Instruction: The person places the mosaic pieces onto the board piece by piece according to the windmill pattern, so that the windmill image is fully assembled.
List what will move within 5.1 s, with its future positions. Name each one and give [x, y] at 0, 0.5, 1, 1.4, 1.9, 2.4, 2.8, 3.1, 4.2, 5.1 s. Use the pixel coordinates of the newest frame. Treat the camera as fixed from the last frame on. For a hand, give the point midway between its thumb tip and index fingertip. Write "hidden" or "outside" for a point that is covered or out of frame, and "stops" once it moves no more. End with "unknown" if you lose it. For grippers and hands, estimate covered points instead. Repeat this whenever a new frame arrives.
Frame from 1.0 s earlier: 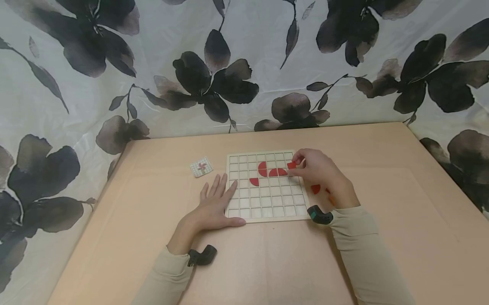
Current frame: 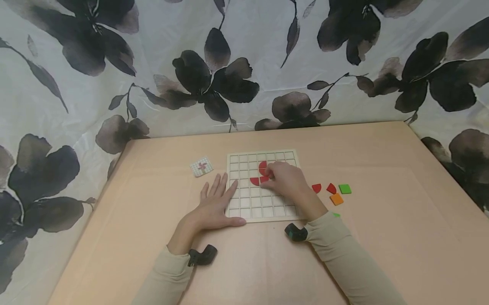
red quarter-circle tile: [316, 188] [316, 188] [316, 188] [316, 185] [314, 179] [308, 177] [309, 173] [308, 174] [274, 180] [274, 175]
right hand: [262, 182] [261, 183] [301, 181] [316, 189] [313, 184] [305, 179] [308, 176] [307, 174] [273, 180] [270, 176]

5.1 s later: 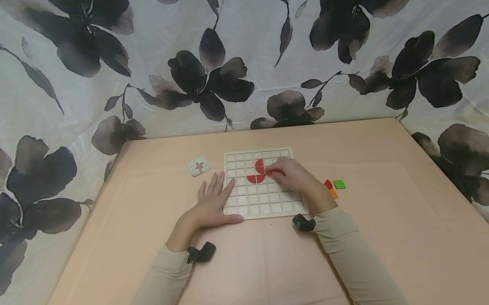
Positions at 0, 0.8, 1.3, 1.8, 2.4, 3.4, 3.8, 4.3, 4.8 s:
red quarter-circle tile: [329, 184] [329, 184] [329, 184] [329, 184] hidden [311, 175] [309, 174] [291, 174] [274, 183]
right hand: [266, 174] [267, 175] [271, 179] [270, 180] [297, 170] [308, 177] [308, 178] [288, 178] [271, 187]

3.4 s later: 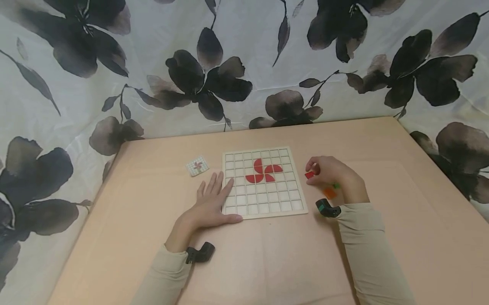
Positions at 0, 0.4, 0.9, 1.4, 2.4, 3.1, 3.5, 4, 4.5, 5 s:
red quarter-circle tile: [309, 175] [307, 174] [290, 174] [272, 183] stops
green square tile: [336, 186] [336, 186] [336, 186] [336, 186] [336, 186] [337, 182] [323, 173] [308, 171] [273, 174] [262, 184]
right hand: [307, 177] [306, 178] [287, 178] [270, 187] [270, 187] [332, 179] [323, 174] [305, 173] [269, 177] [257, 187]

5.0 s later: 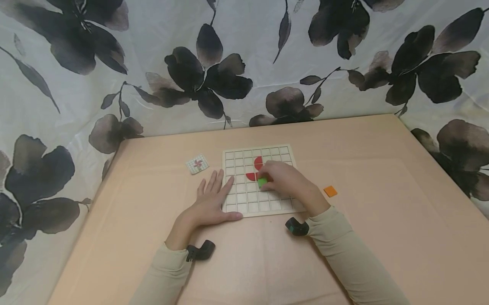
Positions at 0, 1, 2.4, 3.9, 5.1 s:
orange square tile: [330, 191] [330, 191] [320, 183] [288, 174] [263, 193]
right hand: [258, 186] [258, 188] [318, 173] [286, 175] [261, 196]

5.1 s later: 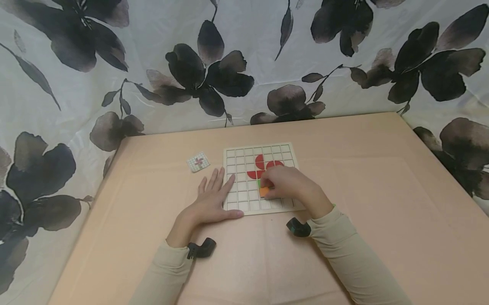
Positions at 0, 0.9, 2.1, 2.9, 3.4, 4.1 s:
green square tile: hidden [329, 206] [312, 201] [268, 202] [267, 203] hidden
right hand: [263, 195] [331, 207] [315, 204] [270, 203] [262, 201] unknown

